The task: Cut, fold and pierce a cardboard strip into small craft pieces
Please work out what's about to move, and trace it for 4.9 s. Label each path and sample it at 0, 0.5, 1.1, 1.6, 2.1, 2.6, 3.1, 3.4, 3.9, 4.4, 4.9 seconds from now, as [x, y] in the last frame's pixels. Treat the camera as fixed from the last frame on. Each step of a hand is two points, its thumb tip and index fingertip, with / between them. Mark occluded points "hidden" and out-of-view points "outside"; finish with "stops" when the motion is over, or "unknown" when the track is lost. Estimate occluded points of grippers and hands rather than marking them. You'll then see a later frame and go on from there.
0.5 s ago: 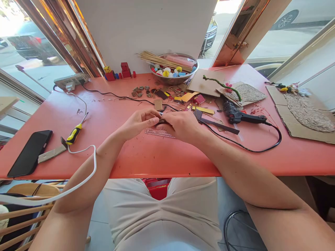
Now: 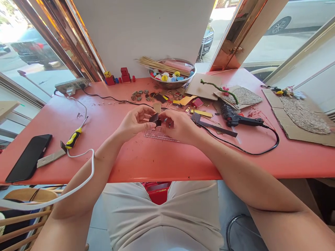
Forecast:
brown cardboard strip: [156, 120] [153, 136] [150, 150] [151, 149] [150, 150] [149, 150] [149, 150] [149, 150] [149, 150] [151, 152] [152, 161]
left hand: [157, 126]/[153, 115] [149, 139]/[147, 129] [143, 153]/[142, 144] [144, 154]/[144, 145] [143, 154]/[143, 145] [143, 154]/[141, 145] [143, 153]/[141, 144] [143, 153]/[141, 145] [143, 153]/[141, 146] [148, 157]/[141, 149] [152, 157]/[147, 150]
right hand: [155, 128]/[154, 124] [153, 141]/[146, 130] [157, 152]/[148, 146] [157, 154]/[148, 145] [155, 154]/[149, 144] [155, 153]/[149, 145] [155, 154]/[149, 146] [155, 153]/[149, 145] [155, 153]/[149, 145] [157, 154]/[150, 142] [156, 152]/[150, 147]

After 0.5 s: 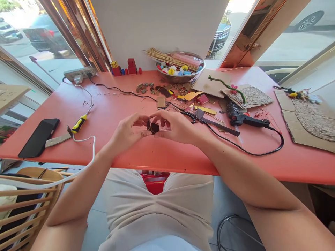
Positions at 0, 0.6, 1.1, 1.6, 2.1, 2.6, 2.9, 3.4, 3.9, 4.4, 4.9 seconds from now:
brown cardboard strip: [154, 128] [150, 141] [151, 141] [150, 142] [150, 141] [150, 141] [149, 141] [150, 141] [151, 143] [151, 150] [155, 154]
left hand: [150, 130]/[149, 121] [143, 144]/[143, 136] [144, 145]/[144, 136] [144, 145]/[143, 136] [143, 144]/[142, 136] [143, 144]/[142, 135] [143, 144]/[142, 136] [143, 144]/[142, 137] [148, 147]/[142, 140] [151, 145]/[148, 140] [158, 145]/[151, 143]
right hand: [153, 133]/[147, 122] [157, 144]/[149, 137] [157, 146]/[149, 136] [155, 145]/[150, 136] [155, 145]/[149, 137] [155, 145]/[149, 137] [155, 145]/[149, 137] [155, 145]/[149, 136] [157, 145]/[151, 134] [156, 143]/[150, 137] [154, 145]/[153, 144]

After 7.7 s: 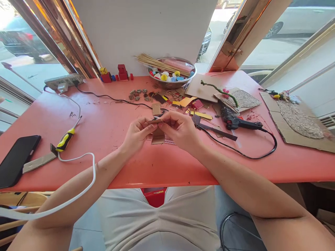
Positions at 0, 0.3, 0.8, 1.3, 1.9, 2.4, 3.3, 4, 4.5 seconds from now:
brown cardboard strip: [158, 133] [156, 135] [157, 138] [158, 136] [156, 132] [157, 141] [159, 127] [159, 124] [156, 123]
left hand: [165, 125]/[153, 128] [162, 126]/[152, 127] [159, 127]/[155, 131] [164, 129]/[158, 132] [164, 126]/[161, 125] [173, 137]/[163, 137] [166, 129]/[157, 123] [166, 139]/[161, 121] [159, 131]/[153, 127]
right hand: [158, 123]/[157, 126] [156, 125]/[154, 128] [153, 131]/[158, 131] [155, 134]/[159, 133] [154, 126]/[163, 129] [161, 131]/[174, 136] [153, 126]/[168, 134] [158, 114]/[170, 133] [154, 132]/[150, 119]

